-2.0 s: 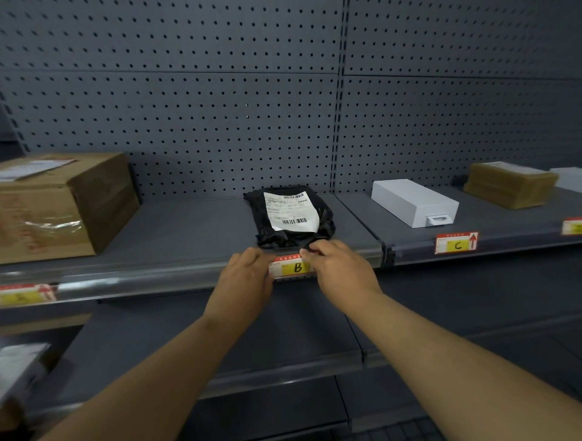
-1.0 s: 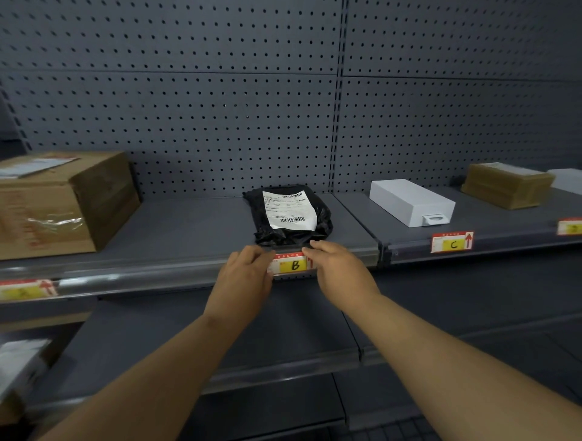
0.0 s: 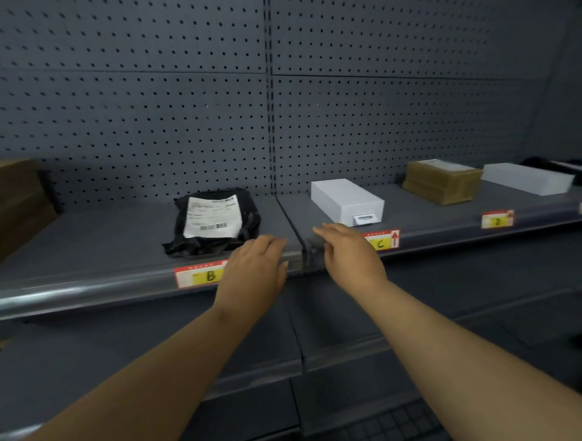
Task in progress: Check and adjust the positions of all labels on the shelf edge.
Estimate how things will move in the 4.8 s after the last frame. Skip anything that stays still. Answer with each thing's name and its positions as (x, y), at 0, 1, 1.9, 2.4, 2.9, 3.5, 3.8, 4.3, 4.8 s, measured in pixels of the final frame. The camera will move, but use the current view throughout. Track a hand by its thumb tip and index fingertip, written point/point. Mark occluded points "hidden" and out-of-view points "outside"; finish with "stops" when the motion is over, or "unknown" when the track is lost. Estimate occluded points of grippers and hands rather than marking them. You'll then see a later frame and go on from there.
shelf label D: (497, 219) (497, 219) (497, 219) (497, 219) (486, 221) (489, 223) (489, 226) (490, 229) (496, 228)
left hand: (281, 266)/(279, 245) (357, 254)/(359, 227) (360, 252)/(360, 232) (454, 239)/(450, 212) (491, 229)/(483, 203) (489, 233)/(484, 210) (491, 232)/(482, 215) (489, 234)/(484, 213) (500, 230)/(492, 210)
right hand: (331, 243)/(315, 225) (416, 242)/(391, 222) (415, 247)/(389, 225) (496, 225)/(478, 202) (531, 225)/(511, 200) (537, 228)/(514, 201) (536, 230)/(514, 202) (536, 229)/(507, 208) (537, 224)/(514, 201)

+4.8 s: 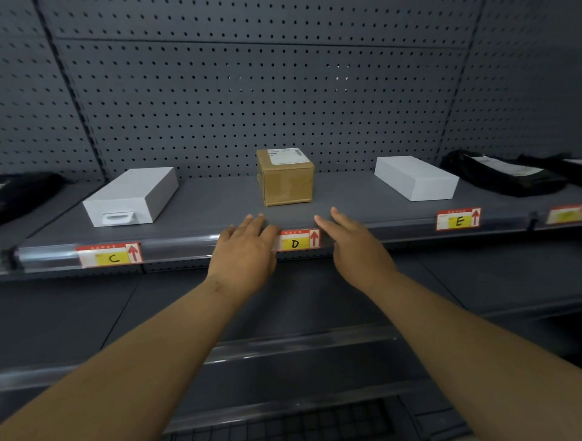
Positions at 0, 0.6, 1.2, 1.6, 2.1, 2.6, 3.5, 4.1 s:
left hand: (275, 245)/(279, 218) (418, 231)/(423, 196) (441, 238)/(443, 209) (442, 233)/(441, 205) (439, 235)/(442, 208) (444, 238)/(451, 206) (550, 228)/(555, 196) (549, 230)/(561, 197)
right hand: (345, 240)/(319, 208) (481, 224)/(463, 193) (502, 226)/(475, 198) (503, 231)/(469, 206) (503, 230)/(470, 207) (520, 219)/(502, 191) outside/(580, 202) outside/(578, 199)

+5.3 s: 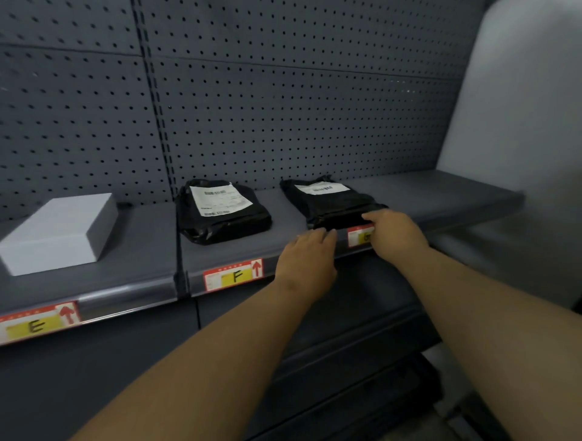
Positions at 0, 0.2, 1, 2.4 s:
left hand: (333, 258)/(335, 219) (342, 248)/(346, 211) (341, 250)/(350, 217) (341, 252)/(352, 221)
right hand: (378, 232)/(364, 210) (383, 243)/(378, 212) (390, 249)/(378, 214) (381, 242)/(375, 233)

